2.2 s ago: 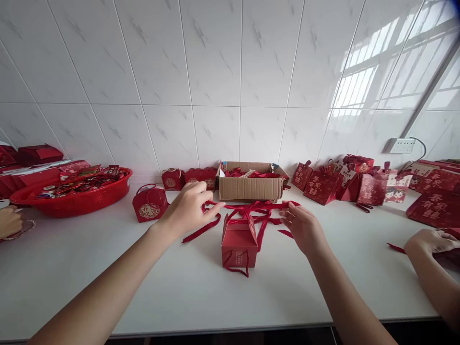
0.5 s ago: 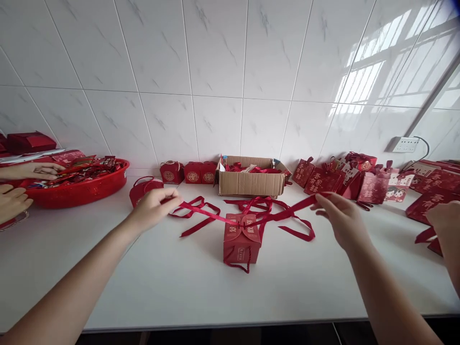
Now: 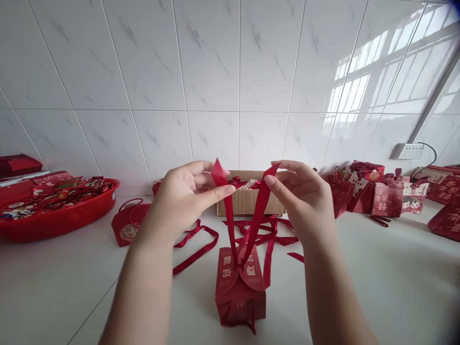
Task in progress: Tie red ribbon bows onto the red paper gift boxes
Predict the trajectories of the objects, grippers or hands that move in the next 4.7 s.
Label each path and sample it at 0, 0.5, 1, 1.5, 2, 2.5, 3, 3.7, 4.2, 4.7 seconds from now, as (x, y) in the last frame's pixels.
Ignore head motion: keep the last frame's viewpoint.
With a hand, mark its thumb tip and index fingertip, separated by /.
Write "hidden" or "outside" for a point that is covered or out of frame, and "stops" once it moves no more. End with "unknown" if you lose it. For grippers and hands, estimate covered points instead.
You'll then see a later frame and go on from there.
red paper gift box with red cord handles: (240, 285) (249, 258) (249, 255) (246, 253) (253, 293) (248, 297) (244, 283) (246, 286) (245, 287) (248, 291)
red satin ribbon: (244, 240) (251, 225) (252, 225) (250, 226) (253, 276) (249, 277) (245, 265) (256, 267) (255, 266) (252, 255)
left hand: (234, 189)/(225, 180) (249, 179)/(242, 183) (248, 178)/(242, 184) (244, 175)/(241, 182) (243, 234)/(229, 229) (221, 274)/(205, 293) (214, 260)/(211, 269) (251, 262)/(247, 249) stops
right hand: (269, 180)/(273, 174) (263, 182)/(278, 188) (263, 182)/(276, 189) (266, 183)/(280, 191) (279, 199)/(288, 198) (295, 250)/(298, 250) (298, 256)/(296, 252) (266, 271)/(274, 285) (267, 263)/(277, 274) (262, 259)/(254, 259)

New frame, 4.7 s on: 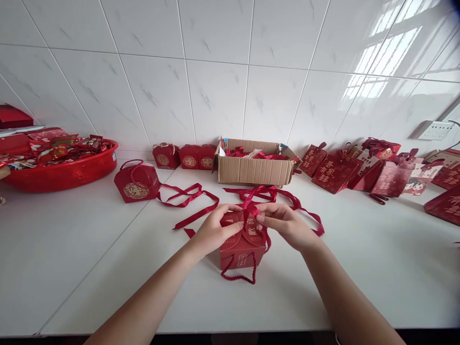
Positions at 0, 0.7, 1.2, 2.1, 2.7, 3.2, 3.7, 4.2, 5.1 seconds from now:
red paper gift box with red cord handles: (242, 242) (243, 244) (244, 244) (243, 245) (243, 244) (243, 245) (244, 246) (244, 246) (248, 249)
red satin ribbon: (249, 215) (250, 211) (247, 215) (245, 219) (241, 219) (237, 219) (239, 218) (238, 217) (248, 220)
left hand: (245, 221)/(243, 212) (247, 210)/(244, 209) (246, 209)/(243, 211) (233, 220)/(220, 219) (234, 220)/(216, 231) (229, 223)/(223, 229) (235, 222)/(220, 223) (233, 227)/(229, 224) (248, 217)/(262, 224)
right hand: (259, 218)/(250, 218) (252, 216)/(251, 214) (246, 218)/(241, 221) (246, 223)/(249, 230) (244, 221)/(246, 229) (244, 221)/(237, 224) (244, 222)/(238, 224) (245, 222)/(238, 223) (249, 227)/(245, 232)

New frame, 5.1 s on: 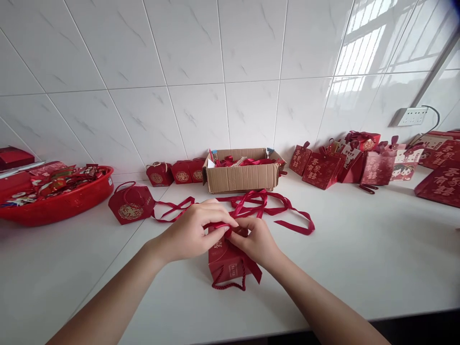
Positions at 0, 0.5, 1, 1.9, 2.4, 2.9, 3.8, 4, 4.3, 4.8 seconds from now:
red satin ribbon: (227, 228) (230, 218) (229, 219) (222, 228) (221, 231) (219, 237) (228, 220) (228, 220) (229, 220) (226, 224)
left hand: (225, 224)/(238, 230) (234, 206)/(236, 200) (235, 200)/(234, 192) (217, 228)/(214, 221) (217, 235)/(198, 247) (214, 233)/(201, 245) (233, 196)/(242, 194) (228, 208)/(228, 215) (225, 223)/(226, 230) (221, 232)/(224, 227)
right hand: (231, 235)/(228, 240) (228, 226)/(245, 240) (228, 231)/(238, 243) (224, 232)/(223, 234) (223, 236)/(224, 234) (222, 239)/(226, 240) (225, 231)/(237, 246) (225, 230)/(240, 244) (226, 227)/(238, 243) (223, 234)/(237, 231)

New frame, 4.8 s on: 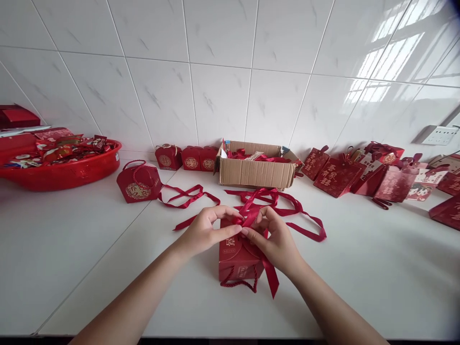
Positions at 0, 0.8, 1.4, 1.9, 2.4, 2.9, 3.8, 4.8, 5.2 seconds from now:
red paper gift box with red cord handles: (240, 253) (240, 253) (241, 253) (241, 253) (240, 253) (239, 261) (231, 254) (244, 266) (240, 238)
red satin ribbon: (247, 218) (243, 218) (242, 220) (241, 222) (241, 219) (242, 225) (242, 234) (235, 246) (231, 221)
left hand: (241, 226)/(242, 221) (244, 226)/(243, 222) (244, 227)/(243, 224) (243, 227)/(242, 226) (241, 225)/(240, 227) (245, 226)/(243, 228) (235, 229)/(238, 228) (240, 235)/(244, 240) (236, 217)/(240, 224)
right hand: (243, 229)/(258, 227) (247, 226)/(250, 222) (247, 228)/(247, 222) (247, 226)/(244, 232) (245, 226)/(243, 238) (244, 227)/(249, 249) (247, 224)/(249, 242) (260, 239)/(237, 240) (251, 225)/(232, 230)

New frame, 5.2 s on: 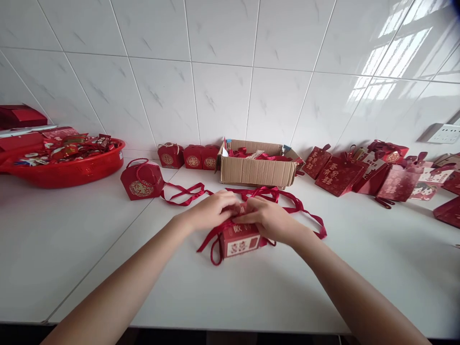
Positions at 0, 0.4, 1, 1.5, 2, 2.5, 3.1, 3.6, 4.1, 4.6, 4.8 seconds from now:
red paper gift box with red cord handles: (240, 235) (238, 219) stops
red satin ribbon: (231, 218) (229, 205) (227, 206) (227, 206) (228, 205) (231, 202) (242, 197) stops
left hand: (236, 214)/(240, 221) (233, 198)/(236, 201) (233, 195)/(233, 198) (236, 198)/(235, 200) (242, 196)/(239, 201) (242, 192)/(234, 198) (243, 196)/(234, 193) (242, 197)/(233, 194) (243, 197)/(232, 193) (243, 202)/(227, 190) (242, 203)/(228, 191)
right hand: (251, 223)/(232, 227) (252, 199)/(231, 204) (252, 199)/(231, 205) (254, 199)/(233, 207) (252, 199)/(234, 207) (252, 198)/(235, 208) (254, 193)/(248, 194) (244, 194)/(244, 197) (245, 191)/(245, 192) (247, 188)/(246, 190) (244, 188)/(244, 189)

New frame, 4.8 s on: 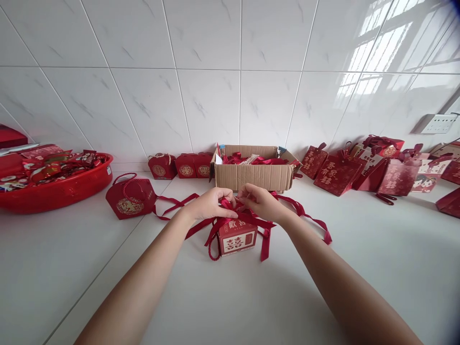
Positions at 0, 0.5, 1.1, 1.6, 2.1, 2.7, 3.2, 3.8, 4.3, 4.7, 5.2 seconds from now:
right hand: (241, 199)/(241, 201) (240, 205)/(242, 204) (246, 205)/(235, 212) (243, 204)/(236, 207) (254, 236)/(261, 228) (259, 229)/(258, 230) (251, 232)/(248, 231) (245, 216)/(248, 210) (244, 201)/(249, 207) (246, 199)/(253, 207) (246, 201)/(255, 207)

